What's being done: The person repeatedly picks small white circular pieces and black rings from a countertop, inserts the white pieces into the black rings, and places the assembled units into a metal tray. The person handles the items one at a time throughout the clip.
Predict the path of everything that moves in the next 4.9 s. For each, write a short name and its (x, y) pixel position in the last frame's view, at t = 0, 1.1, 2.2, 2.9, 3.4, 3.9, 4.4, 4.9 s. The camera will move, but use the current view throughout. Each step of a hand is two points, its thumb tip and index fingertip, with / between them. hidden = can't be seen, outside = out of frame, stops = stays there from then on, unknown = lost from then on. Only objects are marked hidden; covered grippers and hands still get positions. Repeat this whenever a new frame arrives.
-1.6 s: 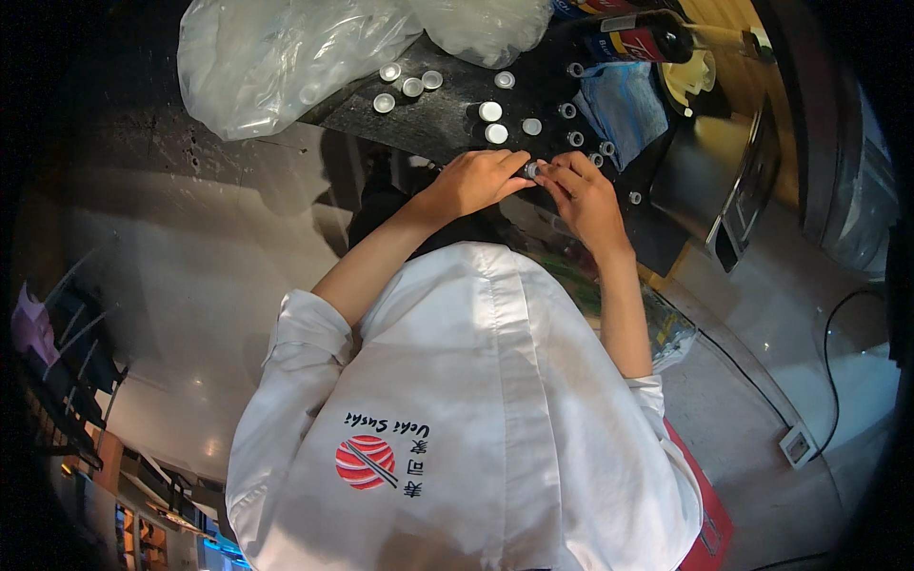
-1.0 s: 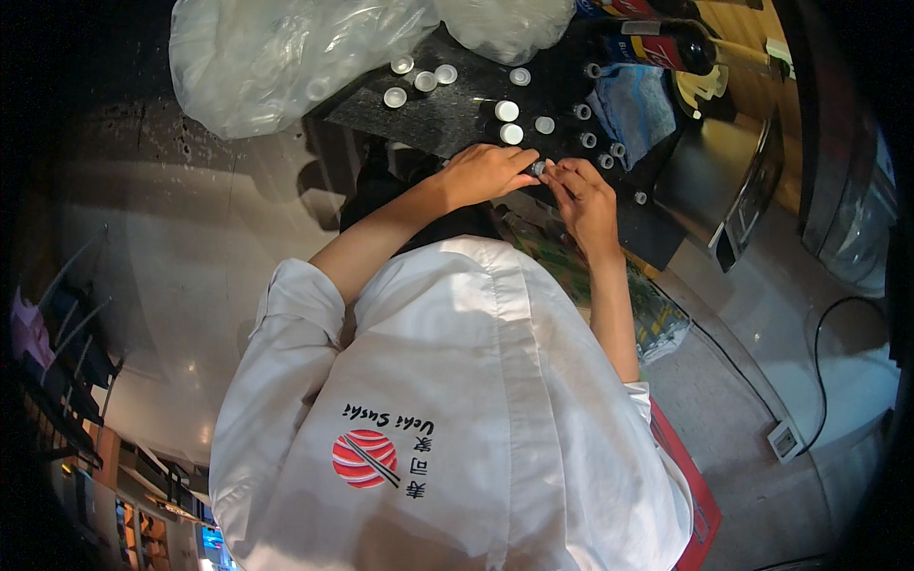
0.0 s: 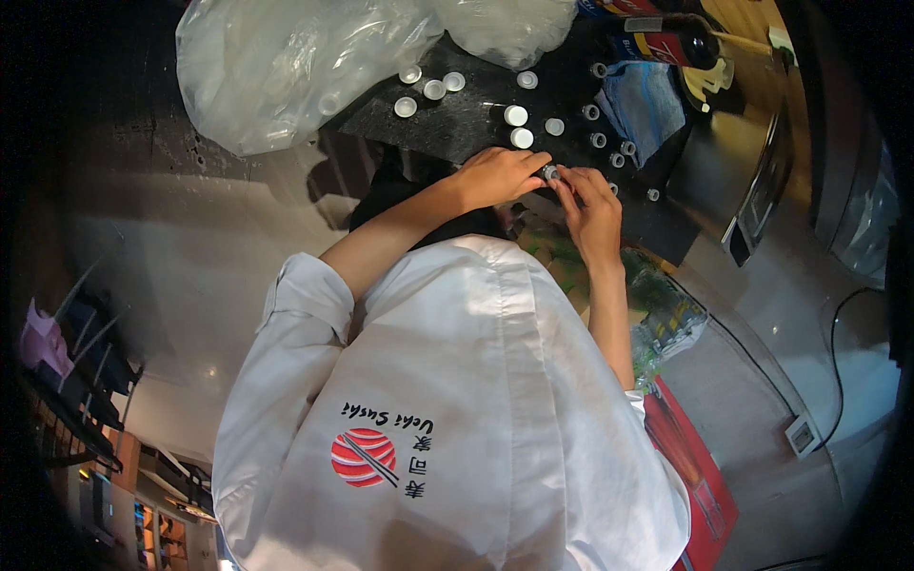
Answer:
small bottle of dark sauce: (547, 173) (544, 172) (544, 175) (581, 174) (747, 200) (745, 224) (743, 232) (741, 233)
translucent plastic bottle plug: (550, 171) (549, 170) (552, 175) (654, 193) (662, 244) (658, 250) (658, 245) (652, 243)
left hand: (540, 185)/(549, 157) (537, 185)/(544, 158) (530, 184)/(543, 157) (576, 191)/(588, 161) (735, 215)/(749, 191) (735, 234)/(746, 215) (736, 240)/(745, 221) (733, 240)/(744, 223)
right hand: (557, 183)/(562, 172) (554, 182)/(558, 174) (555, 189)/(563, 176) (650, 201)/(655, 191) (660, 249)/(663, 244) (657, 256)/(655, 249) (656, 252)/(654, 246) (651, 249)/(650, 244)

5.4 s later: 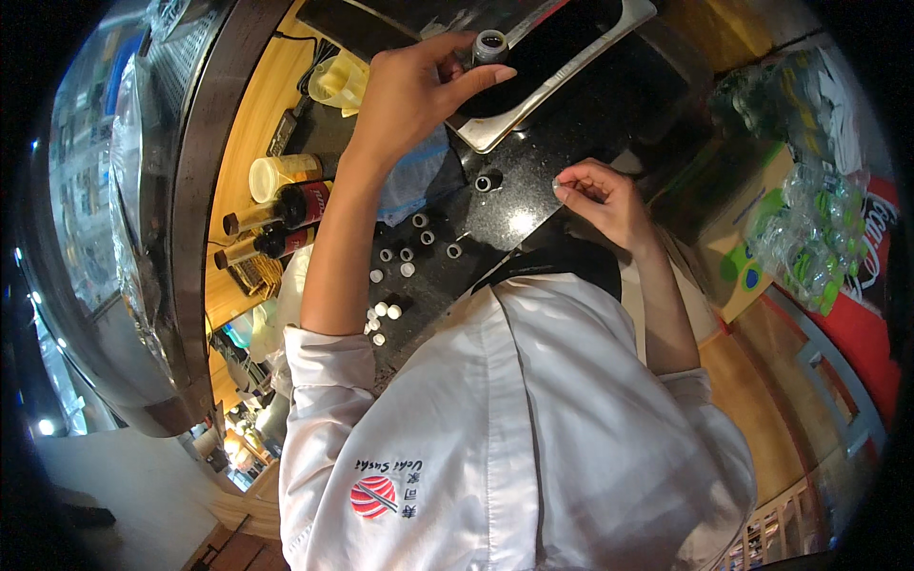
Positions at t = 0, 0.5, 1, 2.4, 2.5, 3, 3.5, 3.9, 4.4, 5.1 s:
small bottle of dark sauce: (486, 50) (410, 165) (405, 299) (438, 283) (437, 284) (439, 285) (437, 287) (429, 296) stops
translucent plastic bottle plug: (557, 184) (464, 178) (400, 300) (428, 289) (428, 290) (428, 291) (426, 294) (423, 300) (423, 300) (429, 294)
white screw cap: hidden hidden hidden hidden hidden hidden hidden hidden (431, 346) (487, 294)
left hand: (499, 77)/(472, 48) (432, 187)/(406, 152) (423, 304)/(402, 285) (455, 282)/(439, 267) (454, 283)/(439, 267) (455, 284)/(442, 265) (457, 286)/(438, 264) (431, 316)/(442, 298) (401, 326)/(439, 307) (438, 305)/(427, 296)
right hand: (560, 194)/(561, 185) (470, 200)/(461, 172) (410, 302)/(398, 289) (438, 286)/(434, 282) (437, 287)/(432, 282) (438, 290)/(432, 282) (436, 291)/(428, 282) (440, 332)/(435, 325) (441, 356)/(426, 343) (487, 309)/(478, 287)

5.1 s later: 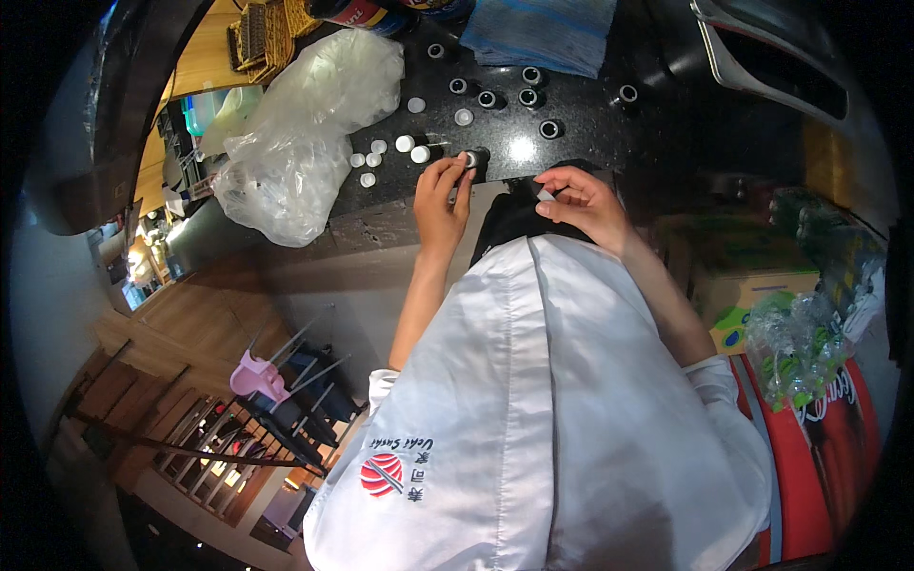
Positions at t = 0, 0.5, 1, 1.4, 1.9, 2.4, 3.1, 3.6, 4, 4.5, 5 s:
small bottle of dark sauce: (473, 158) (473, 156) (472, 155) (477, 154) (383, 135) (307, 141) (242, 187) (213, 250) (216, 261) (244, 237) (236, 223)
translucent plastic bottle plug: (470, 157) (470, 152) (468, 152) (474, 147) (366, 120) (289, 116) (229, 166) (204, 232) (206, 248) (232, 226) (219, 211)
white screw cap: (546, 196) (545, 198) (503, 190) (517, 161) (398, 82) (281, 81) (199, 183) (172, 232) (176, 253) (199, 231) (188, 242)
left hand: (471, 175)/(465, 158) (470, 180)/(471, 151) (482, 169)/(467, 147) (488, 158)/(469, 142) (413, 146)/(352, 124) (359, 155)/(266, 130) (280, 184)/(198, 184) (235, 254)/(182, 245) (239, 270)/(189, 256) (272, 245)/(206, 231) (275, 235)/(186, 225)
right hand: (540, 211)/(536, 182) (540, 212)/(533, 190) (503, 200)/(493, 185) (514, 177)/(498, 158) (422, 95)/(366, 66) (323, 89)/(241, 83) (257, 139)/(181, 188) (216, 241)/(169, 252) (217, 262)/(174, 269) (236, 243)/(202, 253) (201, 231)/(175, 241)

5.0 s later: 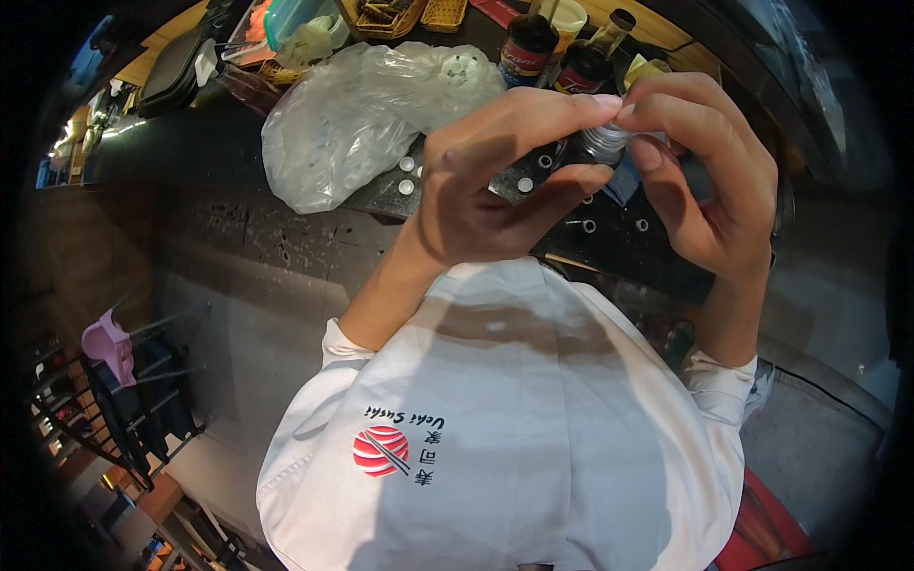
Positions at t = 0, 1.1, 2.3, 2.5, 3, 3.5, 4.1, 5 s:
small bottle of dark sauce: (597, 147) (579, 104) (566, 78) (554, 75) (548, 76) (576, 83) (482, 82) (469, 106)
translucent plastic bottle plug: (608, 130) (593, 85) (574, 60) (562, 52) (553, 47) (582, 60) (485, 64) hidden
white screw cap: (653, 138) (637, 66) (644, 39) (646, 35) hidden hidden hidden hidden
left hand: (587, 181)/(599, 104) (572, 128)/(550, 29) (580, 113)/(543, 15) (561, 111)/(539, 23) (551, 101)/(526, 14) (572, 117)/(559, 34) (496, 115)/(474, 48) (487, 138)/(451, 74)
right hand: (643, 139)/(632, 116) (633, 128)/(602, 77) (644, 57)/(609, 43) (651, 55)/(608, 21) (617, 71)/(573, 37) (636, 88)/(604, 50) (525, 82)/(476, 46) (520, 106)/(429, 123)

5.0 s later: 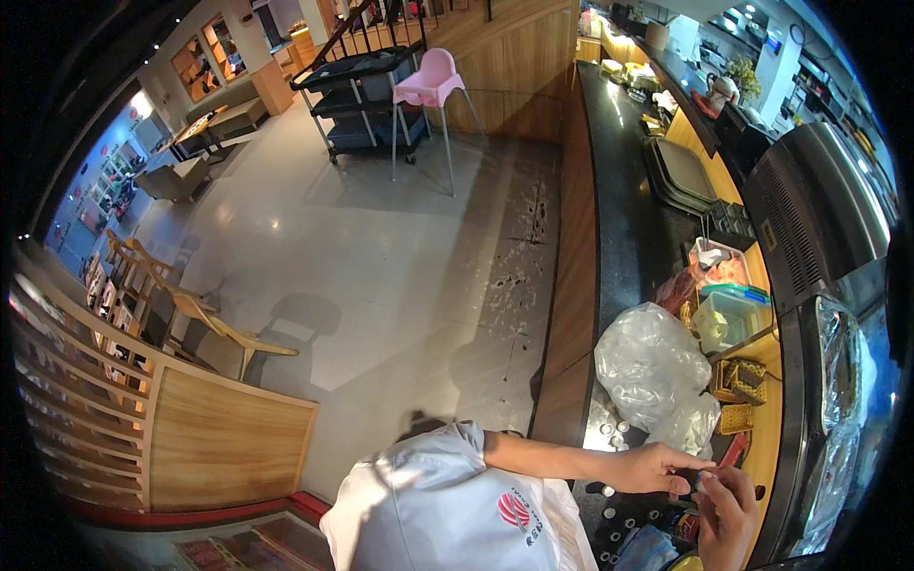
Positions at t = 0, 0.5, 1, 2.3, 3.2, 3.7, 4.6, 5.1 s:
small bottle of dark sauce: (695, 480) (689, 486) (691, 486) (680, 491) (694, 498) (699, 514) (589, 527) (594, 516)
white screw cap: hidden (699, 488) hidden (697, 493) (705, 502) (709, 527) (597, 535) (597, 531)
left hand: (680, 494)/(712, 464) (683, 494)/(688, 503) (682, 507)/(708, 489) (680, 475)/(684, 485) (683, 495)/(697, 494) (681, 523)/(708, 503) (591, 518)/(577, 530) (581, 516)/(597, 518)
right hand: (707, 509)/(706, 477) (701, 508)/(696, 490) (702, 497)/(711, 486) (693, 496)/(707, 482) (698, 514)/(710, 498) (694, 537)/(713, 524) (582, 538)/(601, 536) (581, 533)/(602, 530)

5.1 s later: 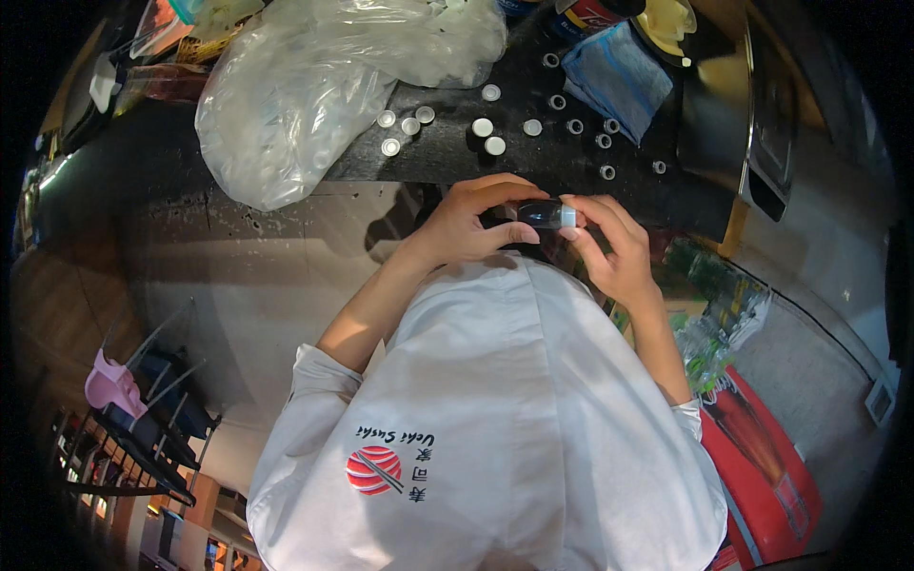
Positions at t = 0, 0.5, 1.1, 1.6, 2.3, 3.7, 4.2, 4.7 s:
small bottle of dark sauce: (540, 214) (541, 121) (510, 114) stops
white screw cap: (568, 216) (544, 116) (511, 110) stops
translucent plastic bottle plug: (533, 127) (533, 127) (533, 127) (538, 155) (545, 197) (574, 191) (534, 173) (573, 166)
left hand: (536, 232)/(543, 195) (476, 173)/(455, 120) (445, 141)/(440, 110) (513, 143)/(521, 125) (551, 215)/(557, 188) (569, 196)/(570, 184) (524, 167)/(522, 157) (580, 173)/(570, 162)
right hand: (565, 230)/(568, 199) (550, 132)/(547, 107) (547, 124)/(547, 105) (517, 146)/(519, 117) (550, 180)/(534, 176) (570, 169)/(539, 175) (578, 191)/(551, 193) (603, 178)/(600, 170)

